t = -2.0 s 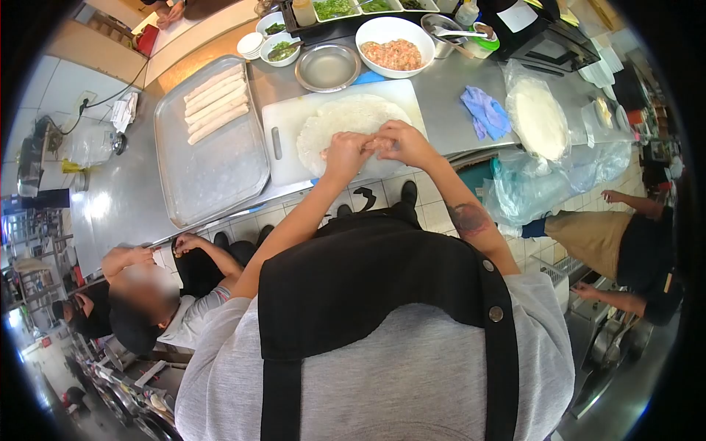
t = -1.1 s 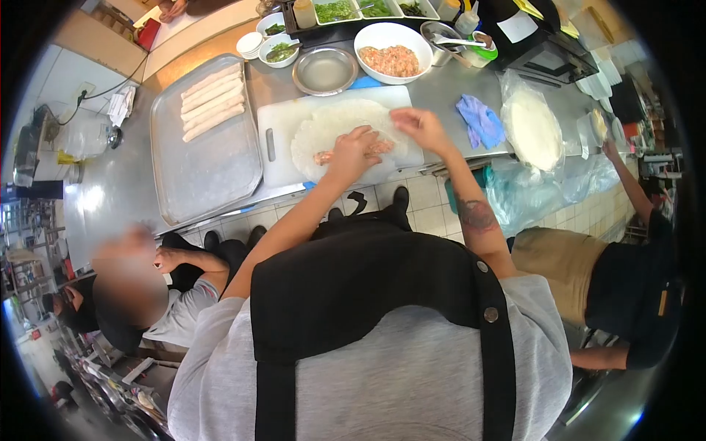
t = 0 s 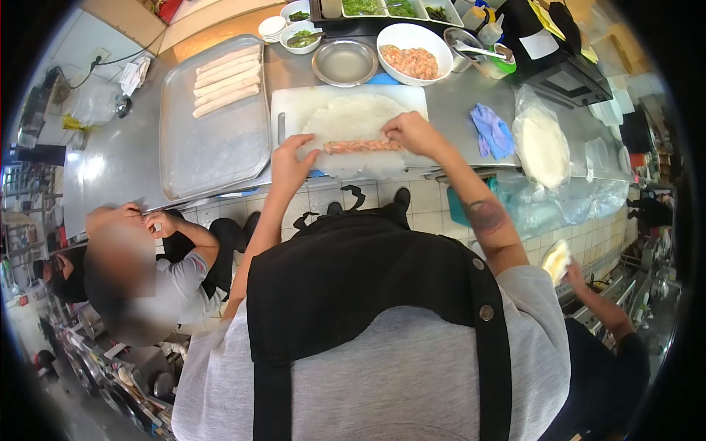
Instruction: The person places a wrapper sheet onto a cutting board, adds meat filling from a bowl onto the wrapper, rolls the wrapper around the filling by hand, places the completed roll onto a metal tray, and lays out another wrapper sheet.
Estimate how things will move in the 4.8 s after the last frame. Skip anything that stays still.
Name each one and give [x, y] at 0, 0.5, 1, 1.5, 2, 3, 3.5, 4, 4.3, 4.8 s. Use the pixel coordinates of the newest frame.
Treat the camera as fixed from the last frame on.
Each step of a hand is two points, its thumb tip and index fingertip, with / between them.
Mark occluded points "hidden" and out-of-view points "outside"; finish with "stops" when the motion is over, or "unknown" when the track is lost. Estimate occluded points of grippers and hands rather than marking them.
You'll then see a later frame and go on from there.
left hand: [316, 149]/[310, 137] [375, 146]/[376, 139] [376, 152]/[380, 140] [343, 152]/[347, 140] [332, 156]/[337, 142] [322, 155]/[326, 143] [319, 164]/[315, 140] [323, 168]/[320, 148] [325, 176]/[323, 160] [341, 178]/[346, 170]
right hand: [390, 136]/[386, 131] [390, 146]/[394, 140] [388, 152]/[387, 139] [397, 155]/[393, 140] [352, 158]/[355, 140] [396, 87]/[398, 75] [361, 85]/[354, 82] [364, 143]/[399, 120] [358, 127]/[368, 110] [389, 183]/[380, 168]

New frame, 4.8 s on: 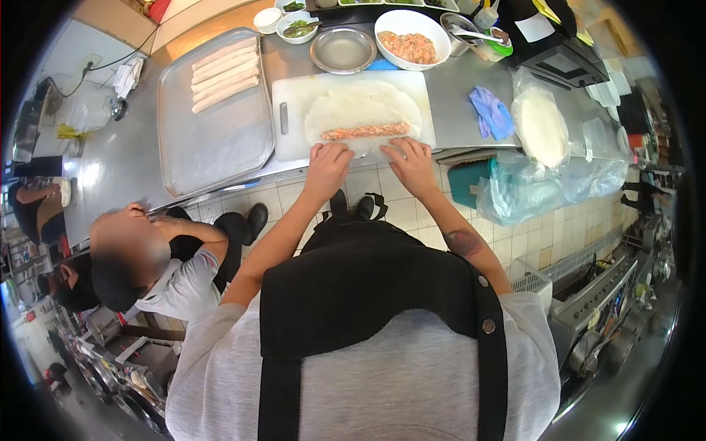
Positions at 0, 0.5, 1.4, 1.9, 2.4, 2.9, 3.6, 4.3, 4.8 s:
left hand: [346, 164]/[351, 156] [345, 138]/[349, 133] [350, 129]/[354, 116] [347, 134]/[352, 122] [388, 132]/[392, 118] [395, 131]/[398, 121] [401, 121]/[398, 120] [395, 117]/[396, 117] [347, 131]/[346, 123]
right hand: [394, 167]/[385, 152] [396, 131]/[396, 127] [366, 124]/[363, 114] [371, 131]/[364, 119] [404, 132]/[396, 112] [414, 134]/[415, 128] [415, 116]/[417, 109] [404, 131]/[407, 122] [393, 132]/[390, 118]

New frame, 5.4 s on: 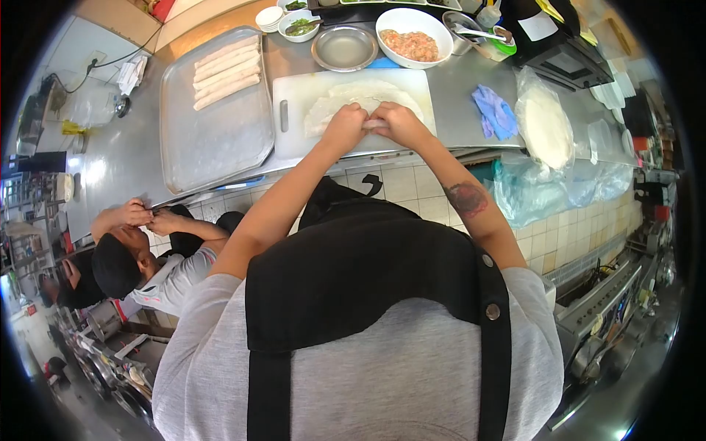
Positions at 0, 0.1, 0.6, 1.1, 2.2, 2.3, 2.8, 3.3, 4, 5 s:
left hand: [363, 134]/[366, 120] [361, 135]/[365, 121] [330, 137]/[330, 126] [337, 136]/[338, 120] [358, 125]/[362, 113] [354, 123]/[359, 112] [330, 130]/[333, 118] [342, 127]/[346, 115] [309, 132]/[304, 122] [321, 120]/[314, 123]
right hand: [376, 132]/[375, 120] [376, 133]/[375, 120] [343, 136]/[340, 125] [377, 126]/[376, 111] [375, 122]/[373, 114] [373, 123]/[371, 113] [399, 123]/[397, 110] [404, 121]/[399, 109] [361, 122]/[351, 111] [336, 114]/[325, 108]

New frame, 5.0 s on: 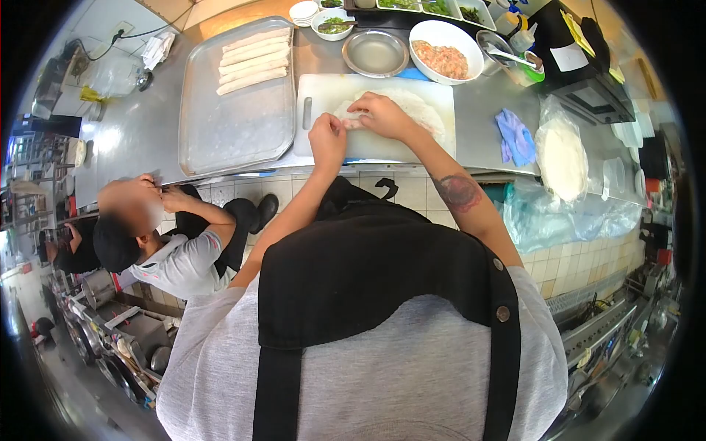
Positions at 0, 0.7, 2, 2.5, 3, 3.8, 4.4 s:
left hand: [344, 123]/[337, 125] [333, 135]/[334, 129] [345, 132]/[347, 122] stops
right hand: [360, 119]/[350, 111] [353, 125]/[347, 121] [428, 130]/[427, 136] [433, 132]/[446, 139] [435, 132]/[444, 134] [430, 127]/[430, 123] [432, 134]/[425, 119]

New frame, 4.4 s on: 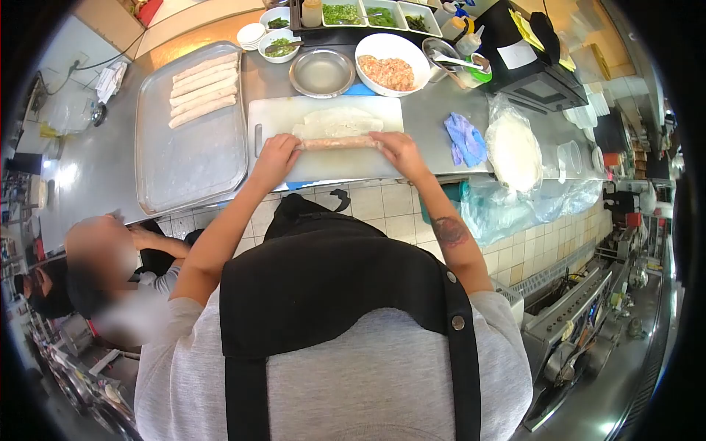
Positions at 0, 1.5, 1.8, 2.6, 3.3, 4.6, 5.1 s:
thin round wrapper sheet: [339, 135] [337, 124] [335, 123] [335, 122] [343, 118] [339, 134] [338, 126]
left hand: [297, 152]/[297, 143] [293, 130]/[298, 125] [294, 127]/[299, 123] [323, 138]/[330, 120] [316, 128]/[323, 116] [327, 159]/[333, 134] [335, 157]/[339, 126]
right hand: [382, 148]/[373, 135] [375, 127]/[368, 120] [374, 128]/[365, 119] [345, 135]/[336, 119] [365, 120]/[361, 114] [357, 147]/[349, 125] [356, 139]/[349, 119]

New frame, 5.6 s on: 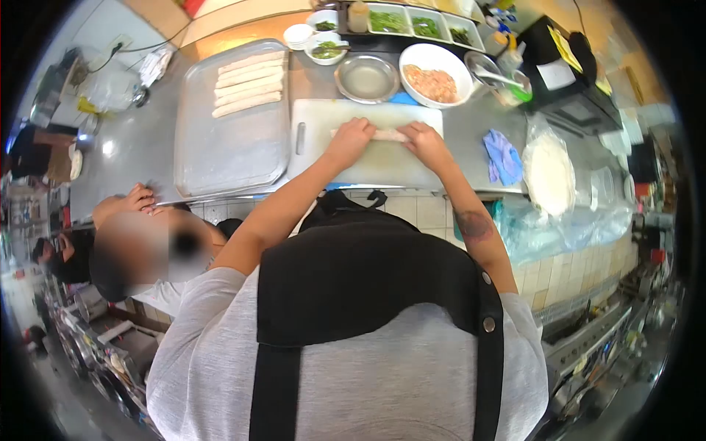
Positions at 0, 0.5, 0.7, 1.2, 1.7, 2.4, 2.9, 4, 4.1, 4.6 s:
thin round wrapper sheet: [383, 135] [268, 119] [252, 112] stops
thin round wrapper sheet: [550, 176] [550, 176] [550, 176] [550, 176] [550, 176] [550, 176] [558, 176] [548, 174] [548, 172] [470, 126]
left hand: [365, 140]/[372, 131] [251, 123]/[259, 115] [233, 119]/[239, 111] [214, 112]/[212, 110] [229, 128]/[212, 123] [360, 132]/[346, 110] [398, 149]/[392, 127] [395, 167]/[390, 151] [396, 169]/[392, 151] [458, 145]/[459, 133]
right hand: [406, 145]/[400, 131] [290, 121]/[282, 113] [271, 115]/[263, 105] [281, 127]/[281, 109] [309, 128]/[308, 108] [544, 184]/[550, 183] [528, 142]/[544, 142] [546, 157]/[549, 155] [549, 158]/[552, 154] [496, 128]/[501, 91]

